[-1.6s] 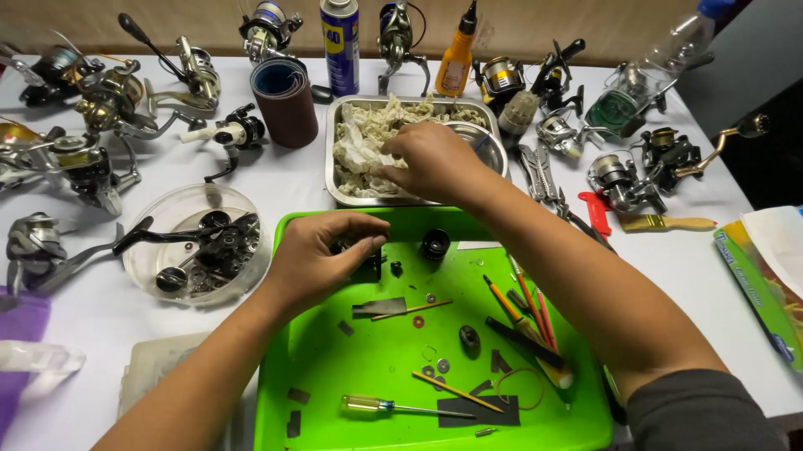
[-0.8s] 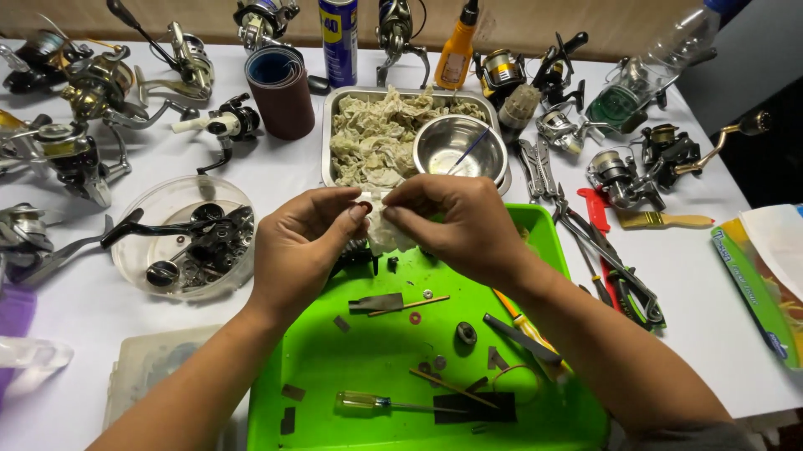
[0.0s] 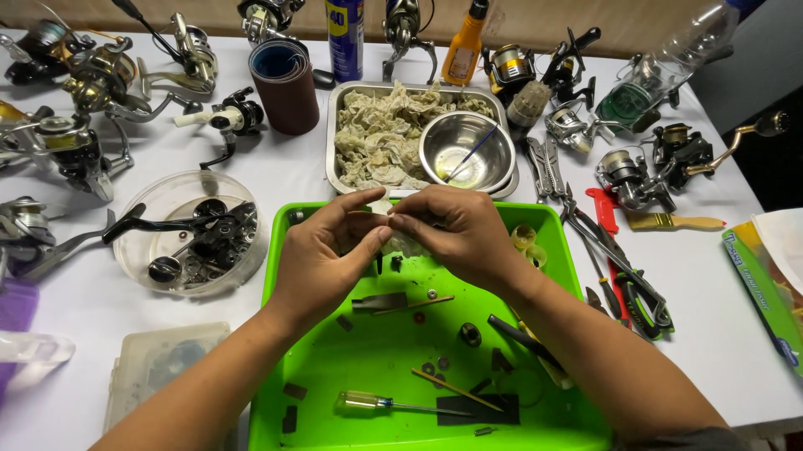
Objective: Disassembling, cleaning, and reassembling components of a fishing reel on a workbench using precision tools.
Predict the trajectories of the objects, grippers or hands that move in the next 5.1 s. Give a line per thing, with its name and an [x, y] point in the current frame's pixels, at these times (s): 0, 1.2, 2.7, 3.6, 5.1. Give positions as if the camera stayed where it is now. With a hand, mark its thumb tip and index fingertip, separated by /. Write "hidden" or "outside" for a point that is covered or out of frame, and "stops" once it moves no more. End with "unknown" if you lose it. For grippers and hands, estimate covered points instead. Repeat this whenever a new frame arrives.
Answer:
crumpled white tissue: [394, 228] [394, 217] [407, 222] [364, 76] [363, 132]
left hand: [388, 234]/[383, 190] [357, 207]/[367, 182] [346, 206]/[366, 198] [343, 218]/[360, 196] [367, 243]/[388, 227]
right hand: [394, 218]/[387, 209] [403, 212]/[398, 200] [408, 206]/[407, 196] [353, 101]/[378, 98] [366, 139]/[367, 140]

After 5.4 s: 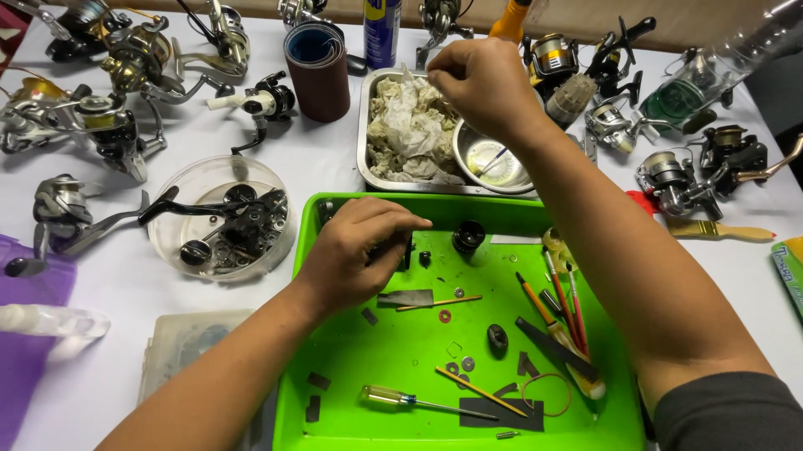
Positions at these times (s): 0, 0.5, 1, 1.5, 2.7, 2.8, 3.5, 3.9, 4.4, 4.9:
thin wooden stick: [482, 392] [482, 392] [482, 392] [482, 392] [477, 389] [478, 386] [550, 237] [543, 227] [518, 253] [522, 259]
left hand: [405, 240]/[426, 225] [411, 242]/[431, 224] [417, 248]/[438, 226] [447, 306]/[458, 298] [446, 319]/[445, 317] [455, 313]/[469, 302] [459, 283]/[474, 263] [453, 268]/[466, 251] stops
right hand: [433, 73]/[428, 73] [500, 140]/[494, 124] [516, 299]/[507, 288] [502, 306]/[484, 298] [483, 397]/[506, 403] [504, 398]/[503, 401] [514, 265]/[510, 251] [501, 252]/[503, 238] [477, 263]/[487, 256] [474, 264]/[478, 253]

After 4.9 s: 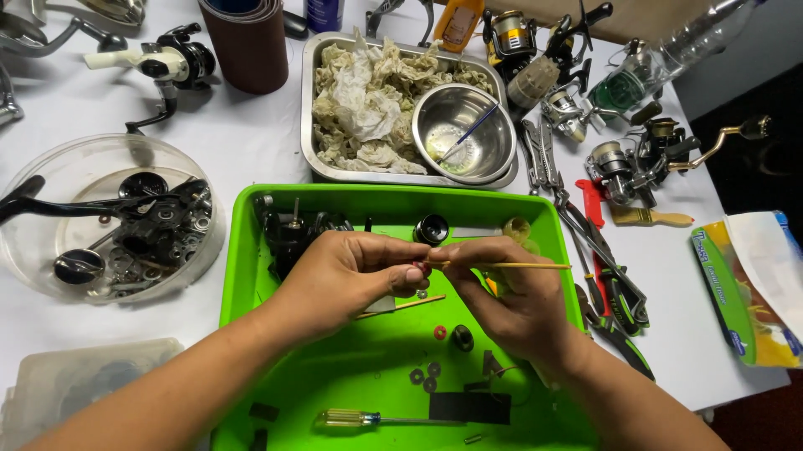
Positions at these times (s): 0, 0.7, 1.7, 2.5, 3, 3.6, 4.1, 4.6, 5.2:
crumpled white tissue: [368, 104] [368, 104] [368, 104] [368, 104] [368, 104] [368, 104] [368, 104] [357, 83] [498, 209]
small red ring bearing: [423, 268] [425, 274] [425, 274] [426, 275] [425, 274] hidden hidden hidden [395, 218]
thin wooden stick: [499, 266] [499, 277] [496, 276] [496, 275] [548, 246] [458, 376] [442, 382] stops
left hand: [420, 275]/[428, 247] [422, 287]/[433, 259] [422, 284]/[432, 259] [422, 285]/[433, 259] [423, 287]/[430, 258] [414, 260]/[422, 254] [404, 255]/[410, 228] [392, 229]/[392, 195] [394, 229]/[386, 180]
right hand: [445, 270]/[450, 260] [438, 274]/[443, 271] [437, 272]/[442, 271] [439, 272]/[442, 274] [481, 250]/[493, 244] [473, 408]/[451, 373] [395, 138]/[395, 134] [377, 92]/[383, 94] [458, 203]/[471, 174]

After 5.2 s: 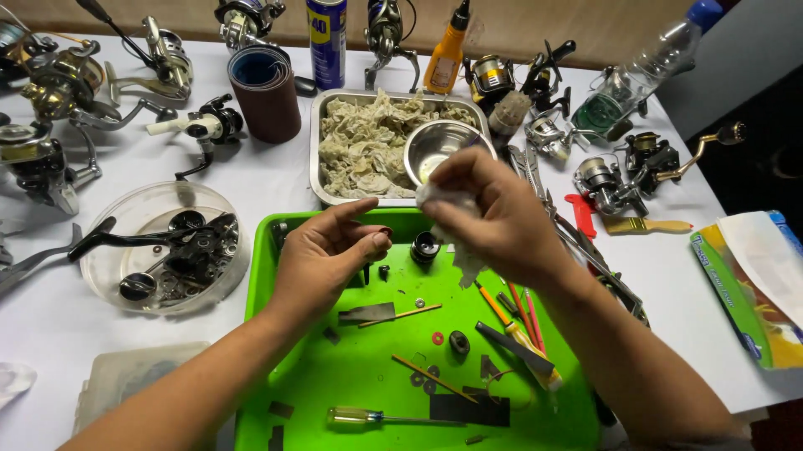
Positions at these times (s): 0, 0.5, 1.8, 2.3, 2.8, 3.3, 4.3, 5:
crumpled white tissue: [452, 213] [412, 249] [424, 275] [428, 272] [423, 271] [415, 255] [423, 248] [372, 127]
small red ring bearing: [384, 233] [384, 239] [391, 238] [392, 233] [393, 234] hidden hidden [411, 262]
left hand: [382, 241]/[376, 202] [389, 245]/[386, 205] [388, 243]/[387, 208] [390, 241]/[392, 218] [388, 242]/[391, 222] [389, 241]/[388, 220] [384, 238]/[391, 220] [406, 272]/[413, 249]
right hand: [426, 213]/[435, 189] [397, 236]/[389, 222] [400, 233]/[392, 226] [399, 232]/[395, 222] [401, 231]/[396, 219] [400, 230]/[393, 222] [397, 238]/[393, 235] [369, 105]/[359, 96]

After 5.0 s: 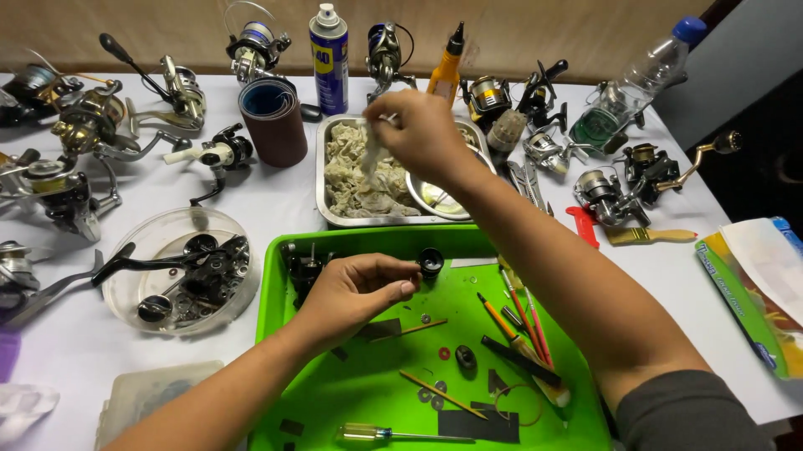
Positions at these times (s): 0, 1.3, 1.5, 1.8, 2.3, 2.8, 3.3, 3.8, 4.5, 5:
small red ring bearing: [415, 278] [397, 266] [396, 265] [395, 265] [393, 276] [392, 280] [390, 276] [392, 267] hidden hidden
small blue paintbrush: hidden [448, 186] [447, 185] [452, 179] [462, 190] [467, 195] [464, 188] [465, 183] stops
left hand: [410, 289]/[416, 266] [395, 275]/[400, 255] [394, 275]/[398, 256] [392, 275]/[396, 257] [391, 286]/[394, 269] [389, 291]/[393, 273] [387, 283]/[391, 270] [391, 275]/[393, 263] [406, 365]/[431, 356] [411, 355]/[424, 346]
right hand: [371, 130]/[362, 122] [453, 176]/[442, 180] [456, 171]/[457, 179] [469, 173]/[475, 179] [487, 178]/[479, 186] [480, 181]/[480, 188] [481, 178]/[482, 184] [479, 180]/[467, 176] [480, 178]/[477, 175] [487, 181]/[471, 175]

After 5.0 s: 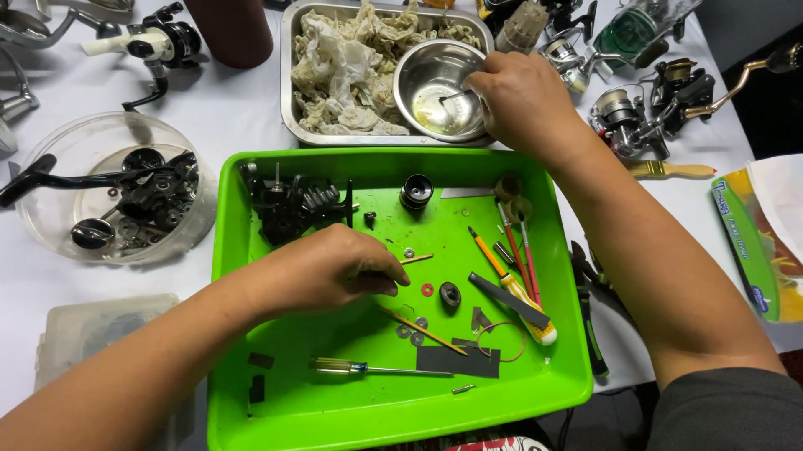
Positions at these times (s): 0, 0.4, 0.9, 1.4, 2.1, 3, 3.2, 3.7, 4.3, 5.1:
small red ring bearing: hidden hidden hidden hidden [394, 250] [408, 264] [408, 267] [407, 275] [405, 286] hidden
small blue paintbrush: [462, 93] [467, 96] [461, 118] stops
black cylindrical cap: [417, 192] [417, 192] [417, 192] [417, 192] [405, 279] stops
left hand: [391, 291]/[405, 282] [380, 314]/[394, 311] [379, 304]/[393, 301] [374, 297]/[375, 300] [388, 248]/[409, 222] [396, 261]/[418, 233] [395, 289]/[421, 250] [393, 298]/[409, 267] [397, 300]/[416, 268] [396, 303]/[415, 262]
right hand: [491, 94]/[473, 86] [489, 96]/[471, 82] [470, 218]/[467, 215] [425, 207]/[425, 174] [425, 301]/[413, 263] [425, 265]/[418, 264] [419, 282]/[420, 277] [427, 292]/[427, 289] [417, 297]/[423, 289] [429, 327]/[432, 321]

